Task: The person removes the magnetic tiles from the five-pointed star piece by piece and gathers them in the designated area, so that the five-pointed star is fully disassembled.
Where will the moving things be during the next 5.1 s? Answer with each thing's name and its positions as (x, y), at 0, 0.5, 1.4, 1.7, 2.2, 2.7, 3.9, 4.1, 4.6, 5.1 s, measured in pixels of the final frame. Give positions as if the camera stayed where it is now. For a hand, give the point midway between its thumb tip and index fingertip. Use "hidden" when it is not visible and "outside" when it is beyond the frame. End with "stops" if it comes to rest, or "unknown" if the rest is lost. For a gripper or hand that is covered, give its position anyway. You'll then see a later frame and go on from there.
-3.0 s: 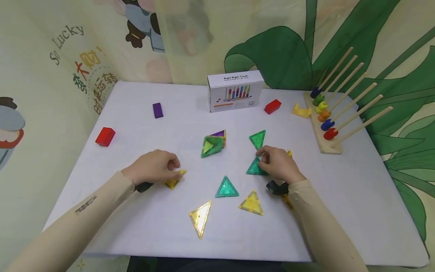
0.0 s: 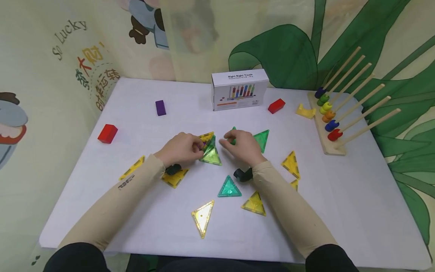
green triangular magnetic tile: (210, 145) (206, 152) (214, 155) (216, 159) (214, 158) (209, 149) hidden hidden hidden hidden
light green triangular magnetic tile: (212, 158) (213, 156) (220, 158) (222, 163) (220, 168) (211, 168) (205, 176) stops
purple triangular magnetic tile: hidden hidden hidden (208, 137) (205, 138) (206, 136) (206, 136) (205, 140) (204, 150) (202, 149)
left hand: (202, 153) (203, 149) (204, 146) (205, 145) (205, 142) (203, 157) (190, 132) (207, 133) (202, 141) (195, 143)
right hand: (222, 140) (210, 143) (214, 144) (215, 149) (213, 154) (211, 152) (207, 163) (210, 154) (209, 148) (216, 147)

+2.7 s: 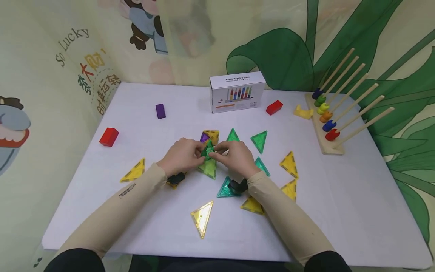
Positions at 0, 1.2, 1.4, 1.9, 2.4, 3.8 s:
green triangular magnetic tile: (207, 150) hidden hidden hidden hidden (173, 148)
light green triangular magnetic tile: (209, 168) (204, 177) stops
purple triangular magnetic tile: (205, 138) (205, 138) (204, 141) (203, 151) (201, 150) (207, 152)
yellow triangular magnetic tile: (213, 136) (213, 136) (213, 137) (207, 136) (200, 135) (192, 127)
yellow triangular magnetic tile: hidden (208, 144) (208, 144) (210, 142) (212, 140) (208, 133)
left hand: (202, 158) (189, 134) (206, 135) (201, 143) (194, 145) (188, 134)
right hand: (210, 153) (206, 164) (209, 155) (208, 149) (214, 148) (208, 148)

